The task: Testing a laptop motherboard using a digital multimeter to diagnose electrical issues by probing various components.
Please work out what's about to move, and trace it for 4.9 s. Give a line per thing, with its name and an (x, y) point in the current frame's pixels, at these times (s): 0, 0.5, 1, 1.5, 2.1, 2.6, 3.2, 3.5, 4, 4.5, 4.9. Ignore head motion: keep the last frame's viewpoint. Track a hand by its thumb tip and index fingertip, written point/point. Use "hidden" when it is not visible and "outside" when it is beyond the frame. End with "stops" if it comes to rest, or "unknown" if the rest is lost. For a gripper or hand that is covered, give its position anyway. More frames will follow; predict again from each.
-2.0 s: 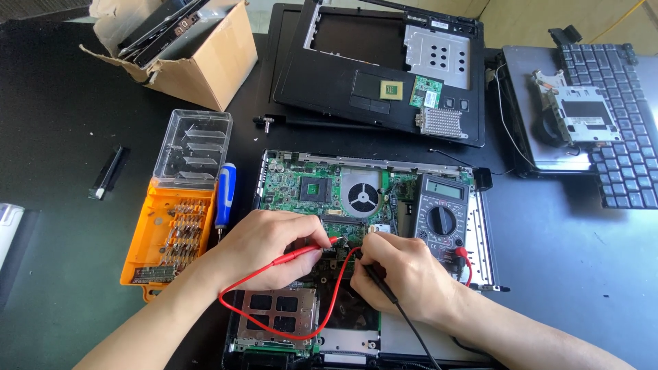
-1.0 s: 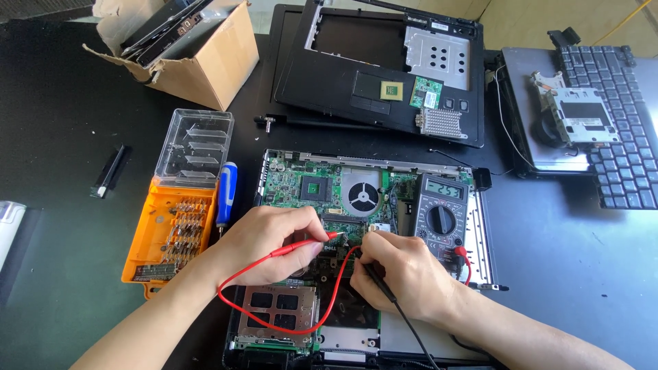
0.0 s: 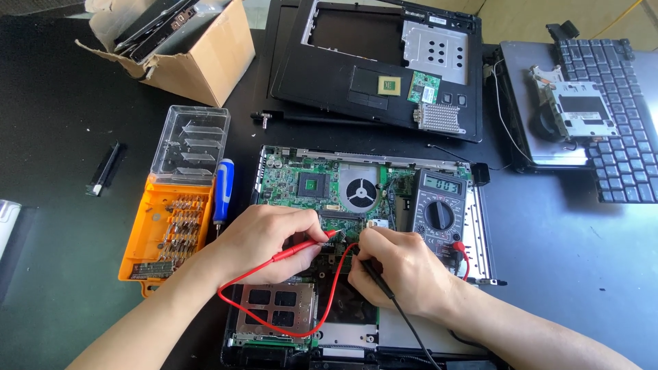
red multimeter probe: (303, 246) (303, 246) (303, 245) (303, 241) (306, 234) (303, 235) (303, 234) (304, 235) (308, 239) (311, 237) (311, 231)
left hand: (317, 250)/(318, 245) (314, 250)/(318, 246) (315, 251)/(320, 245) (318, 247)/(322, 241) (318, 242)/(324, 228) (315, 241)/(325, 229) (317, 241)/(325, 228) (316, 239)/(326, 228) (317, 243)/(333, 229) (318, 243)/(335, 227) (317, 239)/(337, 221)
right hand: (359, 253)/(377, 265) (358, 253)/(377, 264) (358, 253)/(376, 264) (356, 251)/(374, 262) (353, 248)/(370, 259) (355, 247)/(370, 257) (354, 247)/(369, 258) (355, 247)/(369, 257) (353, 251)/(366, 258) (358, 254)/(368, 260) (374, 257)/(370, 263)

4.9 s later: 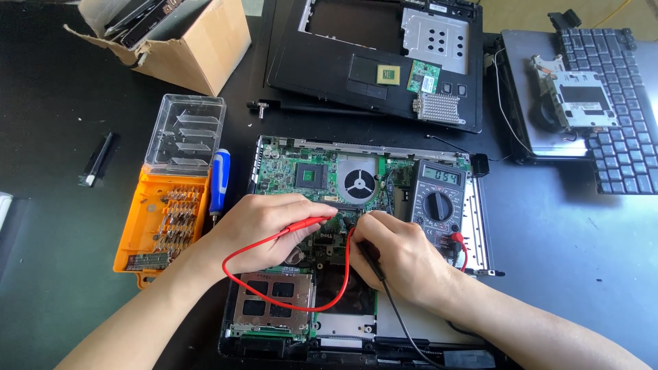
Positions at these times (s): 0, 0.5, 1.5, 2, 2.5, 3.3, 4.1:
red multimeter probe: (308, 221) (309, 219) (307, 219) (307, 220) (307, 218) (274, 171) (267, 174)
black multimeter probe: (370, 258) (369, 251) (368, 254) (366, 256) (370, 253) (348, 219) (333, 209)
left hand: (315, 229)/(335, 211) (314, 226)/(335, 211) (316, 218)/(336, 214) (316, 220)/(336, 215) (318, 216)/(336, 213) (288, 175)/(293, 177) (280, 175)/(277, 166)
right hand: (373, 248)/(368, 253) (351, 238)/(355, 236) (348, 242)/(353, 238) (348, 244)/(351, 239) (348, 241)/(351, 235) (353, 225)/(338, 212) (333, 212)/(320, 209)

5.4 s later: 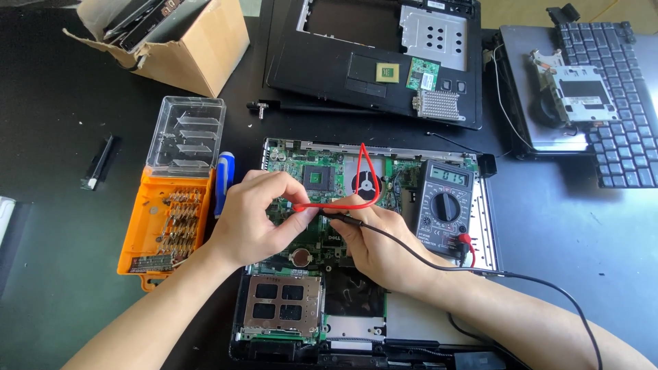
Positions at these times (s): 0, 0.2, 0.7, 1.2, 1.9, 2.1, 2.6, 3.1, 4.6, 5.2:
red multimeter probe: (300, 207) (301, 208) (301, 209) (303, 208) (303, 204) (303, 197) (287, 186) (287, 187) stops
left hand: (311, 209)/(309, 207) (311, 210)/(309, 208) (312, 210)/(310, 208) (313, 207)/(308, 207) (315, 205)/(306, 203) (316, 203)/(306, 203) (307, 194)/(298, 184) (306, 194)/(301, 188) (309, 201)/(307, 199) (310, 199)/(307, 199)

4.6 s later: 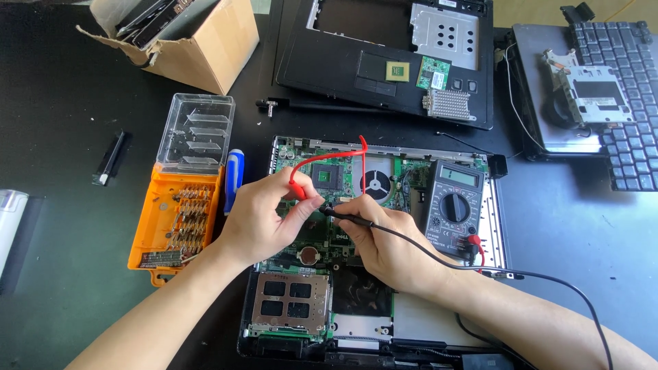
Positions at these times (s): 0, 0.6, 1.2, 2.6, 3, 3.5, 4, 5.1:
red multimeter probe: (298, 190) (296, 189) (298, 191) (286, 185) (288, 179) (293, 184) (295, 191) (294, 192)
left hand: (318, 199)/(316, 197) (319, 198)/(316, 197) (324, 196)/(319, 197) (315, 183)/(305, 186) (302, 176)/(301, 177) (310, 182)/(307, 179) (316, 189)/(314, 189) (318, 190)/(316, 187)

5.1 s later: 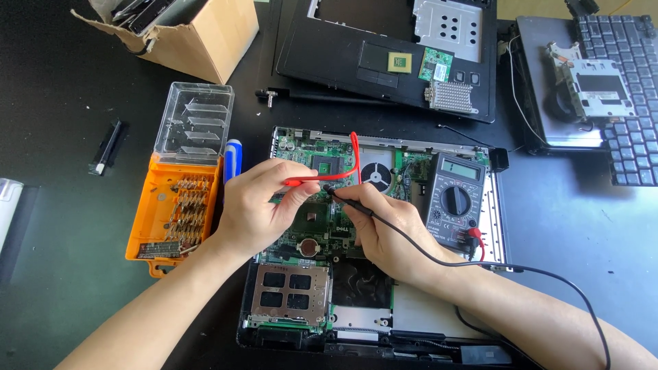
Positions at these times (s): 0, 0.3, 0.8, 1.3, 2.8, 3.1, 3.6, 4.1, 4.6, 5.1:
red multimeter probe: (295, 183) (293, 183) (307, 198) (303, 193) (295, 174) stops
left hand: (319, 180)/(317, 178) (320, 180)/(318, 178) (326, 190)/(331, 193) (325, 191)/(329, 189) (309, 169)/(310, 170) stops

